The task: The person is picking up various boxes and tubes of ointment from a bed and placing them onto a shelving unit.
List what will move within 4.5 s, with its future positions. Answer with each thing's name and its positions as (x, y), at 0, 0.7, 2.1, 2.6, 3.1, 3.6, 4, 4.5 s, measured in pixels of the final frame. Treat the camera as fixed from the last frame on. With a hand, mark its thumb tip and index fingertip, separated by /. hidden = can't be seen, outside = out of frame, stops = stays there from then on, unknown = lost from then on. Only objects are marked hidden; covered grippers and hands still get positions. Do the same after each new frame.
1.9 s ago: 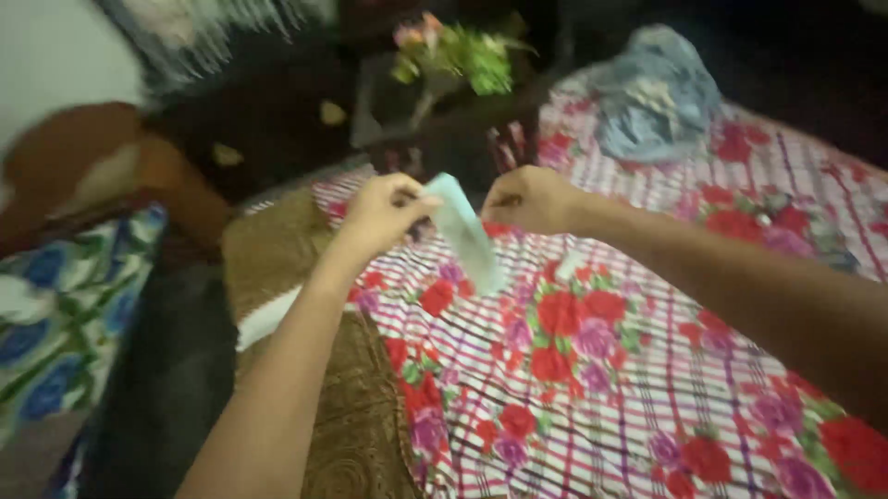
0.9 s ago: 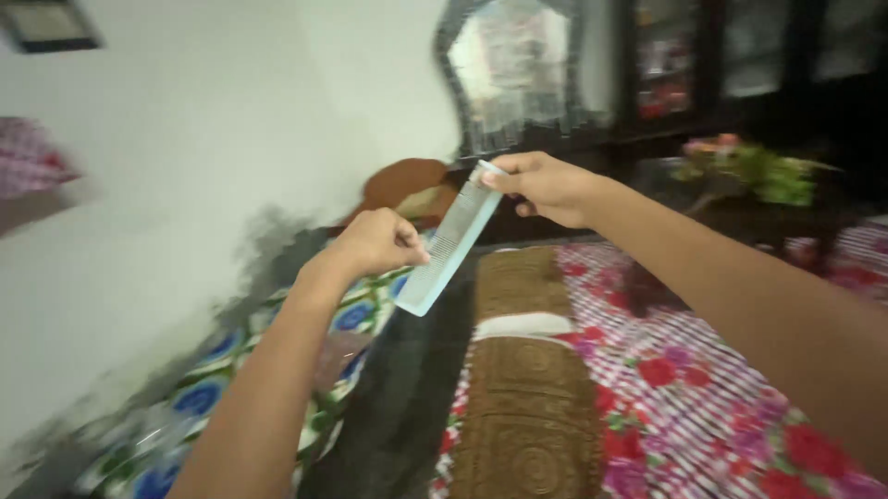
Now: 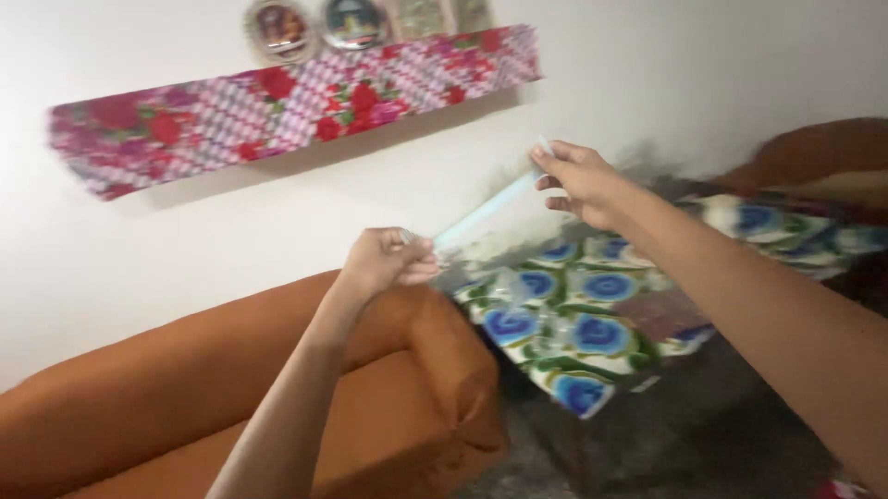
light blue comb: (488, 211) (188, 243) outside outside outside outside outside hidden
left hand: (427, 240)/(427, 252) (163, 248)/(166, 261) outside outside outside outside unknown
right hand: (533, 152)/(530, 161) (162, 230)/(160, 226) outside outside outside outside outside outside

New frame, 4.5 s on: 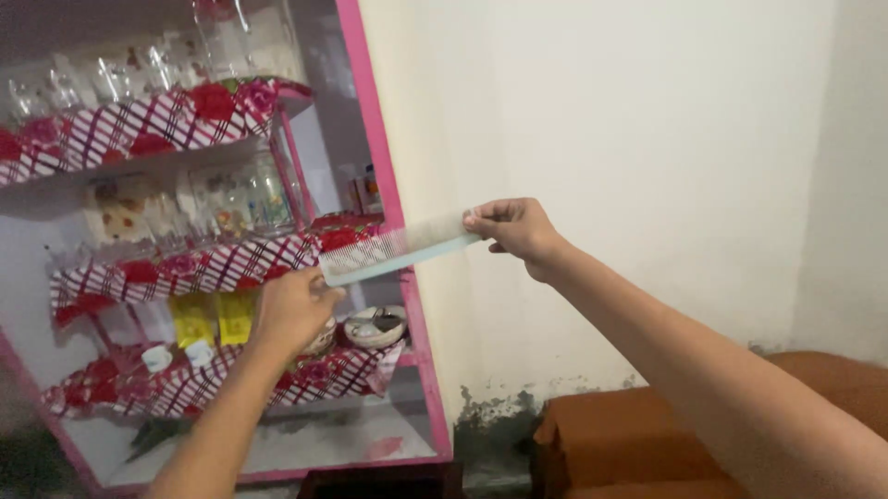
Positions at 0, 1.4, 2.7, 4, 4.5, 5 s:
light blue comb: (400, 249) (306, 233) (329, 198) (346, 192) (332, 200) (336, 206)
left hand: (341, 291)/(332, 271) (325, 198)/(322, 197) (284, 221)/(282, 222) (337, 202)/(337, 202) (317, 206)/(313, 203) (319, 216)/(319, 218)
right hand: (466, 221)/(468, 226) (336, 209)/(336, 210) (370, 170)/(369, 168) (363, 199)/(360, 200) (371, 207)/(368, 206) (348, 235)/(359, 236)

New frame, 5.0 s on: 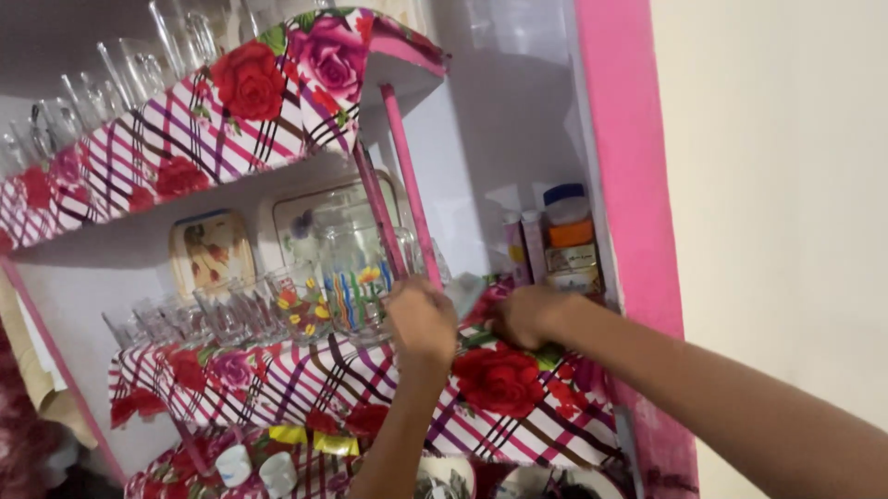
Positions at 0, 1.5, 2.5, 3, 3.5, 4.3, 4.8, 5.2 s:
light blue comb: (466, 294) (469, 302) (466, 316) (466, 316) (466, 316) hidden hidden hidden
left hand: (435, 295)/(436, 297) (462, 316)/(459, 315) (421, 282)/(426, 280) (311, 302)/(319, 297) outside unknown
right hand: (486, 327)/(504, 322) (514, 317)/(512, 310) (483, 294)/(442, 269) (374, 315)/(348, 302) outside unknown

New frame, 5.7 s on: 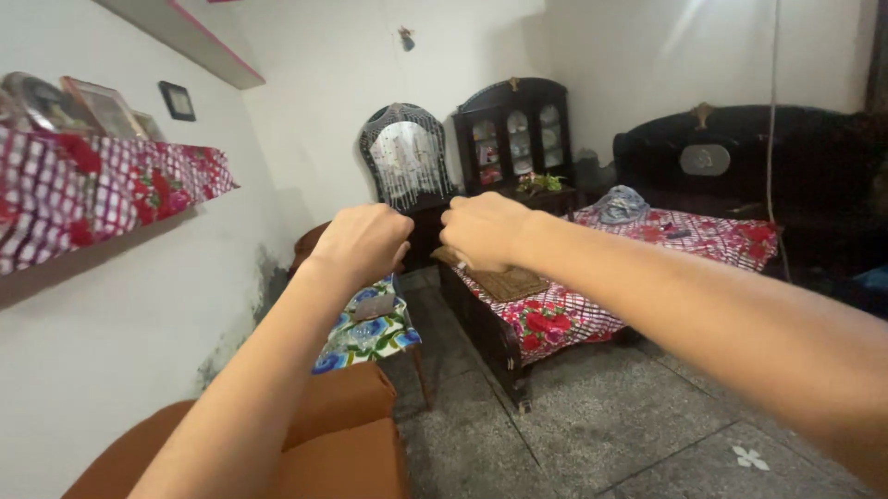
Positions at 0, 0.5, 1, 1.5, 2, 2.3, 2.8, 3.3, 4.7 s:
left hand: (403, 247)/(392, 244) (423, 209)/(410, 207) (450, 195)/(439, 190) (496, 168)/(487, 162) (526, 147)/(521, 140) (538, 149)/(534, 142) (574, 136)/(571, 130) (607, 130)/(604, 125) (661, 133)/(658, 130)
right hand: (461, 255)/(467, 246) (481, 203)/(491, 195) (498, 198)/(508, 190) (532, 180)/(541, 174) (564, 161)/(570, 157) (568, 157)/(578, 153) (604, 140)/(610, 136) (628, 132)/(636, 130) (689, 134)/(694, 132)

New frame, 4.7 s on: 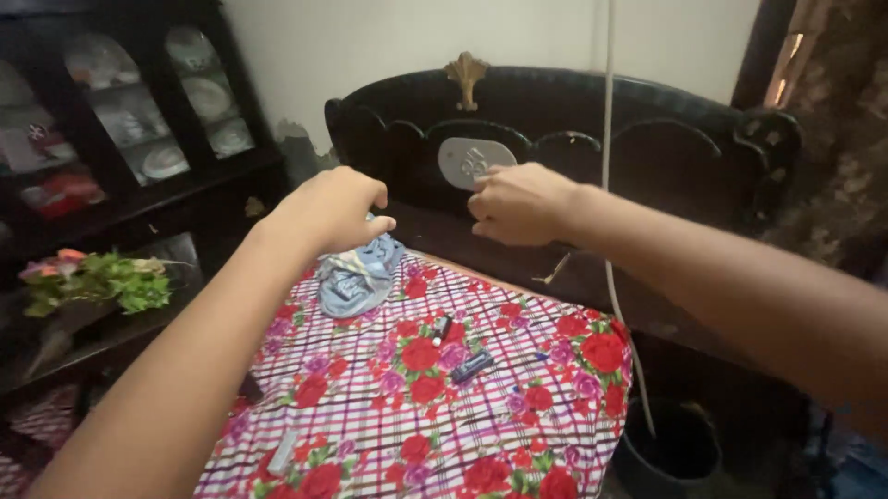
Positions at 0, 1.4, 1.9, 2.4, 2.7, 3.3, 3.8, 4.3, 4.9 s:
dark blue Wintogeno ointment box: (472, 367) (471, 386) (469, 390) (461, 387) (459, 390) (466, 384) (467, 384) (463, 388) (378, 358)
left hand: (388, 229)/(378, 209) (477, 412)/(456, 374) (467, 407)/(459, 391) (465, 406)/(452, 397) (462, 413)/(450, 396) (470, 404)/(455, 391) (469, 403)/(454, 387) (453, 405)/(446, 397) (373, 389)/(351, 381)
right hand: (479, 234)/(492, 221) (495, 399)/(466, 375) (480, 389)/(461, 377) (481, 395)/(456, 372) (466, 395)/(452, 371) (481, 394)/(464, 368) (478, 395)/(472, 379) (469, 389)/(462, 377) (400, 359)/(381, 344)

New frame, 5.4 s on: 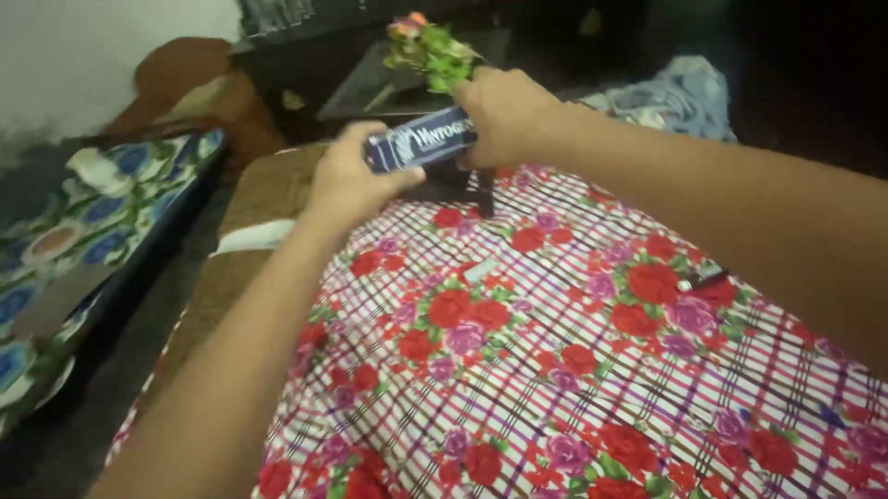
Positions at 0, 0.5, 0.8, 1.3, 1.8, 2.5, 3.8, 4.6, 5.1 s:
dark blue Wintogeno ointment box: (426, 140) outside outside outside hidden hidden hidden hidden hidden
left hand: (419, 179)/(383, 136) outside outside outside unknown
right hand: (468, 168)/(473, 111) (39, 264)/outside outside outside outside unknown

